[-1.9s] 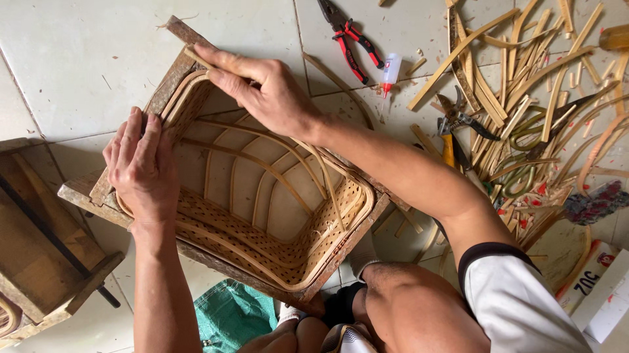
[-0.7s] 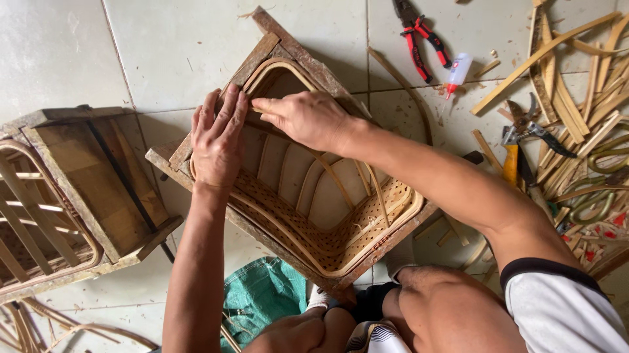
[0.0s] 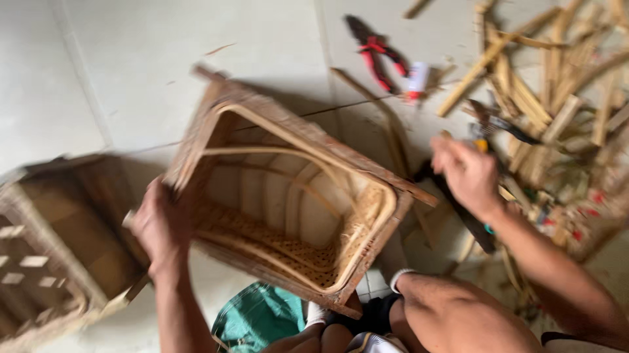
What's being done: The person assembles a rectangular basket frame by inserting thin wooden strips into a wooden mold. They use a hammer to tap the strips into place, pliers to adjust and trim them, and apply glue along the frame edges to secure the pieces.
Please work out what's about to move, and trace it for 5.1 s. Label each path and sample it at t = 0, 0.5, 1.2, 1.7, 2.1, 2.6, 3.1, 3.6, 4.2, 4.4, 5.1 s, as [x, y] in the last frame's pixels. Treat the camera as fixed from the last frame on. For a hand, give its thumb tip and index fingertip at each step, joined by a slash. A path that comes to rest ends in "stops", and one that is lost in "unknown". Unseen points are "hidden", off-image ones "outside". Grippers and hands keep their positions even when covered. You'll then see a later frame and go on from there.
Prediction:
wooden mold with woven basket: [285, 191] [244, 223] [288, 212] [290, 215] [289, 208] [283, 210] [284, 210] [297, 199] [256, 235] [260, 228] [256, 227]
ball-peen hammer: [457, 204] [457, 204] [463, 196] [252, 290] [241, 289] [156, 220] [157, 216] [181, 297] [395, 231] [395, 216] [405, 276]
thin bamboo strip: [283, 151] [246, 173] [276, 165] [278, 164] [277, 162] [269, 163] [270, 161] [280, 156] [259, 182] [259, 175] [256, 181]
left hand: [184, 187]/[169, 184] [196, 253]/[177, 268] [204, 255]/[170, 244] [206, 250]/[187, 261] [206, 249]/[187, 258] [190, 232]/[143, 224] [201, 231]/[152, 220] [176, 279]/[194, 269] [322, 304]/[316, 264] [311, 294]/[319, 263] [316, 300]/[320, 273]
right hand: [443, 149]/[435, 140] [404, 206]/[409, 187] [460, 172]/[443, 172] [251, 246]/[231, 256] [236, 244]/[222, 259] [177, 222]/[187, 209] [185, 218]/[185, 205] [206, 310]/[192, 281] [409, 249]/[405, 230] [404, 233]/[399, 216] [424, 282]/[411, 258]

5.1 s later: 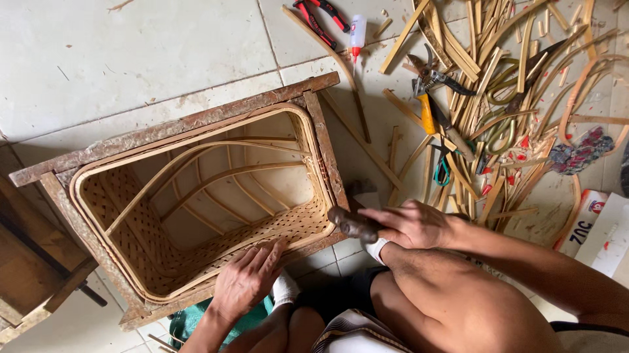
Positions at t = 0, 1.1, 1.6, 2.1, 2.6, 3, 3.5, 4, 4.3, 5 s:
wooden mold with woven basket: [201, 201] [204, 203] [193, 205] [181, 208] [244, 185] [237, 161] [224, 156] [223, 155] [226, 152] [218, 168]
ball-peen hammer: [362, 227] [406, 138] [414, 161] stops
red and black pliers: [316, 15] [316, 15] [316, 15] [316, 15] outside [290, 124] [182, 240] [179, 249] [188, 246] [149, 203]
thin bamboo strip: [195, 150] [189, 155] [175, 164] [160, 173] [210, 139] [198, 120] [191, 109] [195, 107] [202, 107] [183, 124]
left hand: [276, 269]/[278, 239] [175, 279]/[184, 283] unknown
right hand: [380, 228]/[366, 207] [385, 148]/[384, 132] [387, 102]/[384, 97] [383, 79]/[380, 70] outside [311, 137]/[294, 132] [218, 234]/[202, 224] [215, 242]/[197, 228] [226, 240]/[209, 225] [191, 210]/[206, 196]

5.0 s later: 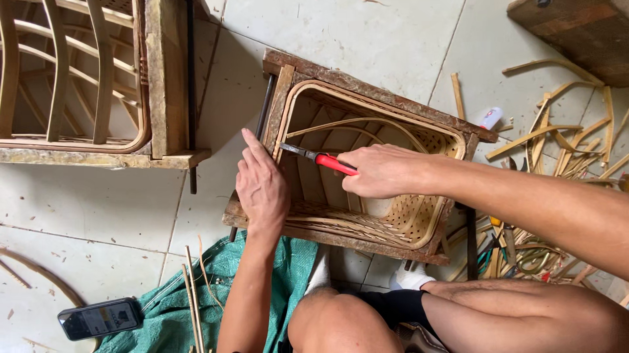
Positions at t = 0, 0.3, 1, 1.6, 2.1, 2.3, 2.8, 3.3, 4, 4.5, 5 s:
wooden mold with woven basket: [364, 165] [362, 165] [355, 179] [355, 183] [352, 187] [336, 189] [317, 195] [320, 188] [323, 187] [361, 190] [318, 188]
red and black pliers: [321, 159] [314, 158] [349, 152] [320, 136] [314, 138] [325, 162] [442, 207] [442, 202] [472, 207] [444, 190] [444, 190]
thin bamboo strip: [366, 120] [366, 120] [363, 131] [299, 148] [376, 142] [360, 146] [321, 148] [322, 150] [295, 155] [371, 146] [328, 144]
thin bamboo strip: [459, 100] [459, 100] [459, 100] [459, 100] [459, 100] [459, 100] [459, 100] [459, 100] [459, 100] [469, 136] hidden
left hand: [271, 163]/[240, 129] [265, 166]/[238, 130] [273, 184]/[247, 159] [282, 134]/[258, 101] [277, 137]/[257, 106] [272, 144]/[248, 114] [414, 158]/[423, 123] [407, 148]/[426, 121] [387, 162]/[379, 129] [313, 164]/[318, 141] [246, 198]/[216, 184]
right hand: [351, 183]/[356, 180] [348, 183]/[348, 175] [364, 190]/[349, 181] [342, 166]/[348, 163] [329, 170]/[330, 165] [342, 205]/[333, 191] [422, 229]/[406, 216] [421, 218]/[406, 214] [446, 221]/[443, 229] [451, 156]/[447, 153] unknown

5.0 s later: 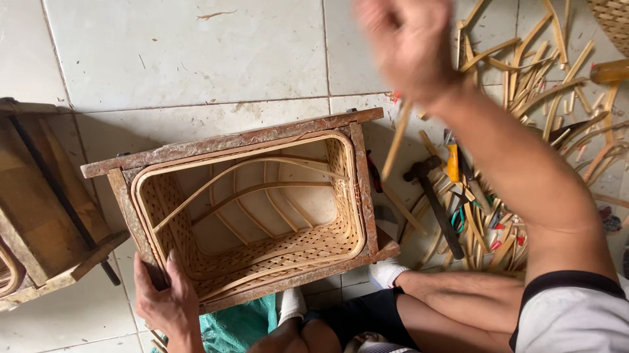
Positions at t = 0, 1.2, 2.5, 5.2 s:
wooden mold with woven basket: [251, 211] [265, 197] [244, 212] [240, 214]
thin bamboo strip: [241, 164] [239, 155] [235, 164] [228, 175]
thin bamboo strip: hidden [242, 194] [251, 204] [248, 211]
left hand: [170, 257]/[134, 256] [167, 248]/[153, 229] [169, 272]/[134, 266] [286, 284]/[296, 247]

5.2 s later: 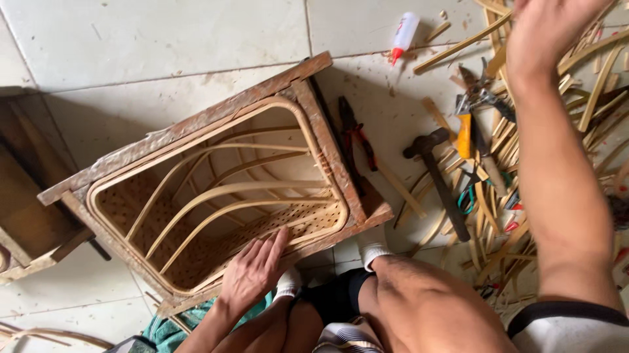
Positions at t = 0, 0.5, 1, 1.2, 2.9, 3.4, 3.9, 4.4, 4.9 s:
wooden mold with woven basket: [221, 191] [218, 194] [218, 194] [220, 199] [216, 198] [224, 187] [232, 182] stops
thin bamboo strip: [203, 151] [199, 152] [193, 157] [242, 167] [202, 154] [205, 147] [213, 143] stops
thin bamboo strip: [228, 189] [228, 185] [271, 183] [241, 187] [217, 185] [220, 180] [229, 175] stops
thin bamboo strip: [236, 207] [237, 203] [275, 200] [239, 208] [232, 203] [229, 201] [240, 196] stops
thin bamboo strip: hidden [315, 156] [300, 162] [301, 167] [296, 166] [301, 156] [307, 135] [314, 143] [312, 143]
thin bamboo strip: hidden hidden hidden hidden outside [331, 77] [273, 164] [270, 170] [270, 173]
left hand: [273, 261]/[280, 226] [289, 262]/[285, 237] [262, 210]/[259, 179] [229, 127]/[248, 87] [275, 271]/[265, 234] [273, 264]/[269, 237] [285, 262]/[280, 237] stops

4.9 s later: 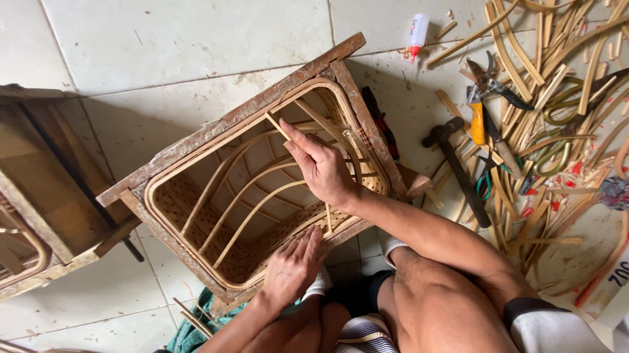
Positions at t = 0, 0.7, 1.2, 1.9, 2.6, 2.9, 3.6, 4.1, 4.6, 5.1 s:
wooden mold with woven basket: [265, 181] [257, 189] [264, 187] [270, 177] [274, 175] [264, 188] [279, 177] [280, 168] [281, 176] [282, 177]
wooden-handled knife: [499, 143] [499, 143] [499, 143] [499, 143] [499, 143] [497, 138] [492, 127] [502, 84] [326, 62] [262, 49]
thin bamboo strip: [246, 145] [287, 138] [264, 146] [238, 147] [248, 139] [257, 142] [260, 135] [256, 129] [254, 128] [243, 138]
thin bamboo strip: [260, 175] [258, 182] [270, 183] [255, 172] [266, 163] [276, 174] [278, 164] [273, 159] stops
thin bamboo strip: [272, 195] [267, 203] [275, 200] [270, 188] [278, 181] [279, 194] [287, 182] [281, 179] stops
thin bamboo strip: [339, 137] [328, 145] [332, 164] [334, 142] [339, 125] [339, 147] [340, 134] [347, 121] [362, 147] [363, 145]
thin bamboo strip: [310, 162] [306, 180] [290, 186] [300, 163] [311, 152] [298, 173] [309, 162] [319, 146] [327, 148] [331, 150]
thin bamboo strip: hidden hidden hidden [490, 4] [501, 30] [467, 124] [449, 97] [449, 97] hidden hidden
left hand: [321, 257]/[317, 230] [242, 145]/[255, 121] [219, 179]/[184, 147] [271, 272]/[260, 246] [213, 213]/[210, 183] [198, 190]/[183, 163] [197, 176]/[193, 157] [208, 153]/[199, 145] [223, 141]/[201, 138] [230, 141]/[204, 137]
right hand: [291, 148]/[285, 123] [274, 160]/[264, 138] [399, 84]/[396, 80] [472, 30]/[487, 16] [483, 39]/[500, 42] [464, 103]/[467, 101] [487, 139]/[496, 125] [511, 102]/[508, 91] [271, 99]/[271, 94] [247, 99]/[262, 96]

